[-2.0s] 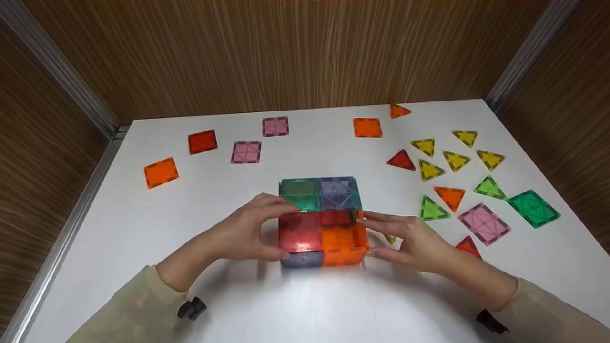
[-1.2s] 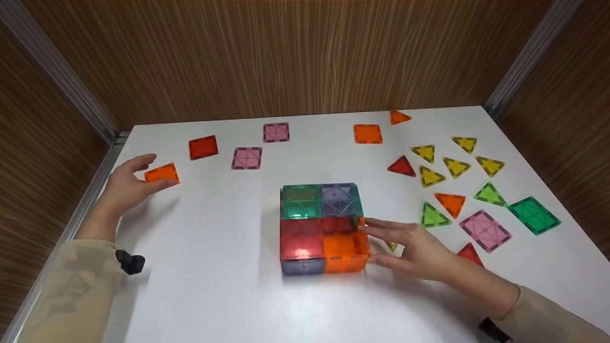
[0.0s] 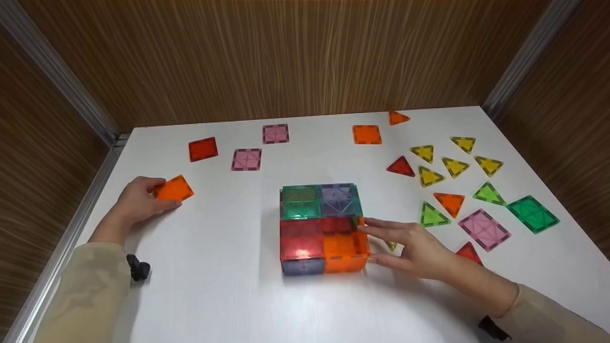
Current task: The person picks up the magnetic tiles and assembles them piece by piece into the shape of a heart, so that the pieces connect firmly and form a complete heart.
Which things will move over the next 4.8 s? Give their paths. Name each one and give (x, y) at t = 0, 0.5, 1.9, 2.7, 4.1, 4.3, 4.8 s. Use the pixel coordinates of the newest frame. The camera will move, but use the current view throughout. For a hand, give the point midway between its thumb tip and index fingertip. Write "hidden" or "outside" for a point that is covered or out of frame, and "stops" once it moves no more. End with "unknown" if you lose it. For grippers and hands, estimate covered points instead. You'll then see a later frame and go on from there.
multicolored magnetic tile box: (323, 228) (323, 228) (323, 228) (322, 227) (242, 209) (234, 208) (224, 210)
orange square tile: (174, 191) (213, 191) (347, 237) (345, 237) (263, 213) (253, 213) (243, 214)
left hand: (179, 189) (220, 191) (349, 236) (318, 234) (236, 216) (228, 215) unknown
right hand: (369, 241) (367, 242) (369, 239) (366, 232) (283, 211) (275, 210) (265, 209)

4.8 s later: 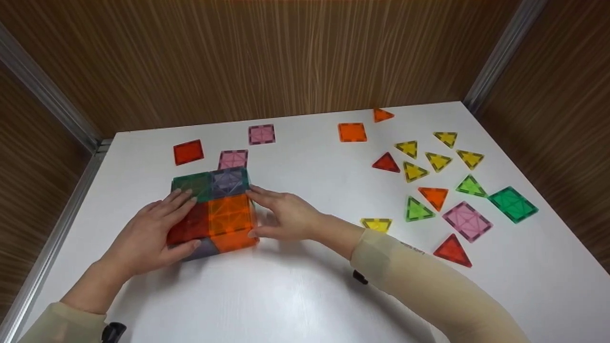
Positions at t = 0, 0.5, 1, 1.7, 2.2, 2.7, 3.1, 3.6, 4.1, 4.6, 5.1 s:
yellow triangle tile: (376, 226) (376, 226) (376, 226) (376, 226) (380, 230) (353, 234) (325, 239) (321, 239) stops
light green triangle tile: (417, 212) (417, 212) (417, 212) (417, 212) (417, 212) (417, 212) (417, 212) (417, 212) (415, 210) (385, 223) (338, 239)
right hand: (252, 210) (254, 209) (314, 178) (388, 217) (393, 237) (370, 242) (345, 247) (352, 237) (413, 224) (391, 240) (350, 258)

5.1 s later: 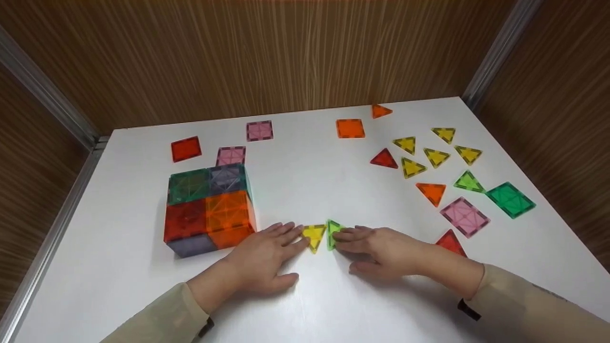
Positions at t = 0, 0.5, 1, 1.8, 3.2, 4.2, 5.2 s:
yellow triangle tile: (314, 235) (313, 232) (313, 231) hidden (313, 230) (313, 228) (305, 199)
light green triangle tile: (335, 234) (327, 235) (326, 234) (329, 235) (329, 236) (328, 234) (318, 194)
orange triangle tile: (432, 192) (432, 192) (432, 192) (428, 191) (339, 222) (339, 223) (331, 198)
right hand: (348, 254) (339, 255) (339, 254) (431, 203) (347, 234) (344, 228) (338, 193)

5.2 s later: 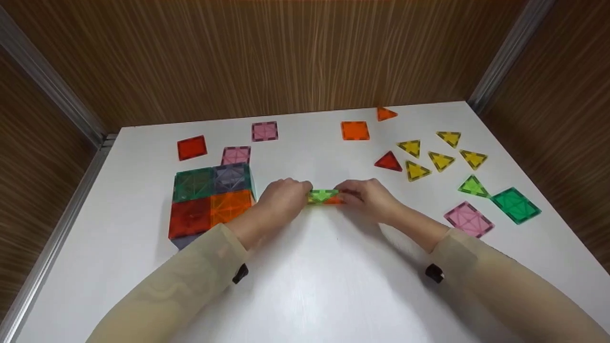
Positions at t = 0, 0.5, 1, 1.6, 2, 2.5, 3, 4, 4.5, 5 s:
yellow triangle tile: (309, 200) (297, 187) (284, 165) stops
light green triangle tile: (322, 195) (312, 179) (299, 159) stops
orange triangle tile: (335, 199) (327, 183) (314, 163) stops
red triangle tile: (388, 162) (388, 162) (388, 162) (388, 162) (388, 162) (388, 162) (388, 162) (383, 165) (353, 195) (325, 222)
left hand: (312, 194) (306, 173) (293, 156) (290, 155) (291, 154) (300, 148) (364, 164) (381, 179) (356, 212) (329, 244)
right hand: (342, 194) (331, 174) (317, 154) (315, 152) (318, 152) (341, 146) (402, 159) (394, 179) (371, 210) (348, 237)

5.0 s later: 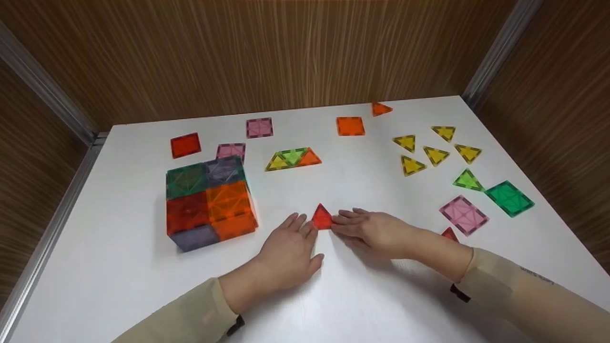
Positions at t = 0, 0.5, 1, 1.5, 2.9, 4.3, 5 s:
yellow triangle tile: (411, 166) (411, 166) (407, 162) (392, 175) (335, 221) stops
yellow triangle tile: (406, 142) (406, 142) (406, 142) (406, 142) (405, 140) (368, 200) (349, 224)
left hand: (325, 240) (319, 250) (318, 250) unknown
right hand: (344, 232) (341, 237) (401, 178) (400, 185) (399, 150) (378, 220) (364, 235)

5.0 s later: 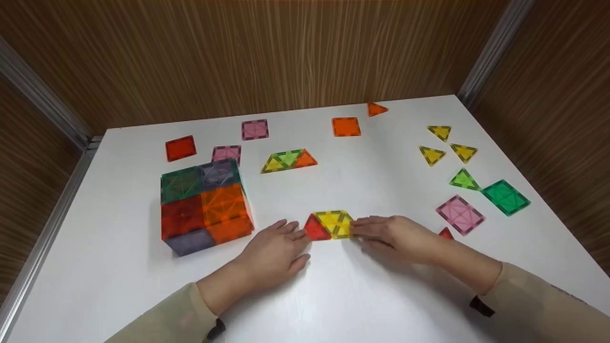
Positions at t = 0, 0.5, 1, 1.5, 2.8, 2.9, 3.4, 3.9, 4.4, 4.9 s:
red triangle tile: (315, 229) (315, 228) (315, 228) (310, 238) (275, 185) (274, 185) (274, 186) (273, 186) (277, 186) (278, 182)
yellow triangle tile: (331, 221) (330, 221) (329, 222) (328, 222) (291, 175) stops
yellow triangle tile: (345, 226) (346, 226) (345, 226) (344, 230) (304, 176) stops
left hand: (317, 244) (329, 222) (326, 222) (323, 218) (287, 174) stops
right hand: (361, 236) (349, 221) (349, 223) (348, 218) (314, 170) (313, 171) (313, 171) (313, 170) (334, 166) (320, 174)

